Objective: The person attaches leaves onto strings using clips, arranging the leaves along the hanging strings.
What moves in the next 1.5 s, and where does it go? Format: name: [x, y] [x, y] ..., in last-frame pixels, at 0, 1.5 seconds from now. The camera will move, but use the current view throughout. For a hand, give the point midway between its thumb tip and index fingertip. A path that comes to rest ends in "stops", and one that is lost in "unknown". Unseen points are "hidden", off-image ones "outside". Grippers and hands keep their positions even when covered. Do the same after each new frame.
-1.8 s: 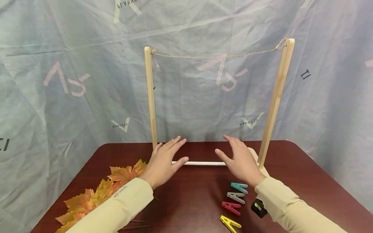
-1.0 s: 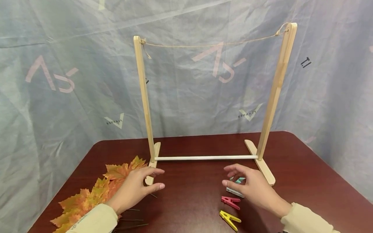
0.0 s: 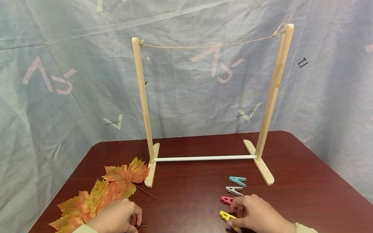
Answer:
yellow clip: [228, 218] [231, 180]
left hand: [146, 229] [151, 204]
right hand: [236, 219] [240, 180]

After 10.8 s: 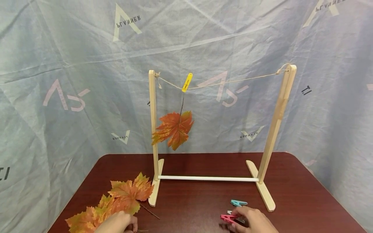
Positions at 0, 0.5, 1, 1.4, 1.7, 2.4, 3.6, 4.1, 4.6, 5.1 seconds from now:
red clip: [229, 219] [229, 206] [229, 195] [229, 188] [229, 182] [230, 165] [231, 147] [229, 141] [229, 130] [226, 117]
orange maple leaf: [107, 212] [104, 214] [122, 224] [136, 224] [144, 220] [160, 210] [180, 190] [185, 178] [190, 170] [196, 161]
left hand: [142, 232] [148, 226] [159, 213] [167, 204] [173, 195] [183, 181] [196, 158] [199, 148] [204, 140] [210, 131]
right hand: [238, 220] [237, 207] [236, 193] [235, 187] [235, 178] [235, 163] [240, 147] [238, 141] [237, 128] [235, 116]

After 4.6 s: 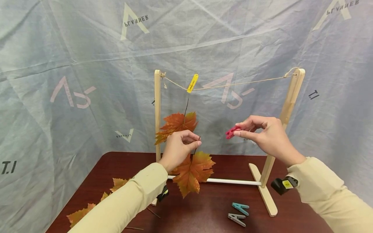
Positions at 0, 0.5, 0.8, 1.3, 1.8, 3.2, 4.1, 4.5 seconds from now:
red clip: [233, 133] [231, 119] [231, 111] [227, 94] [223, 82] [216, 85] stops
orange maple leaf: [193, 172] [199, 162] [201, 157] [204, 145] [209, 136] [207, 131] stops
left hand: [208, 142] [214, 133] [216, 126] [218, 115] [220, 105] [218, 102] [218, 111] [214, 118]
right hand: [242, 131] [240, 118] [240, 109] [237, 93] [232, 79] [224, 80] [232, 84] [233, 94]

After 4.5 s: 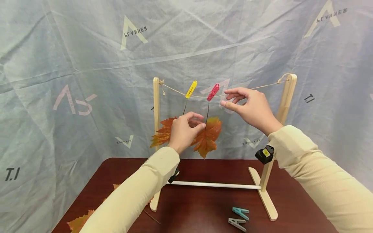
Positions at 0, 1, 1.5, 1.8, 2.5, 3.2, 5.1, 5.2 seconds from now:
left hand: [211, 122] [187, 138] [173, 148] [168, 156] [159, 179] [158, 198] [144, 232] unknown
right hand: [229, 98] [232, 123] [237, 136] [239, 143] [245, 162] [247, 180] [245, 219] [245, 220]

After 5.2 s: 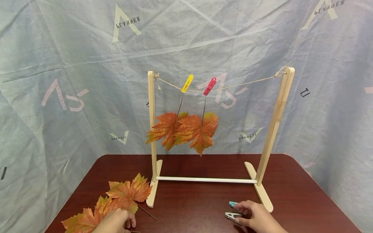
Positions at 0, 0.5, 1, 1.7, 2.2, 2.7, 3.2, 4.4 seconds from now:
gray clip: [233, 217] [233, 216] [233, 214] [233, 204] [231, 194] [231, 183] [231, 176] [236, 150]
orange maple leaf: [89, 219] [89, 219] [89, 219] [86, 219] [95, 217] [121, 220] [139, 218] [181, 187]
right hand: [241, 214] [240, 217] [242, 216] [239, 204] [237, 194] [237, 181] [237, 173] [245, 148]

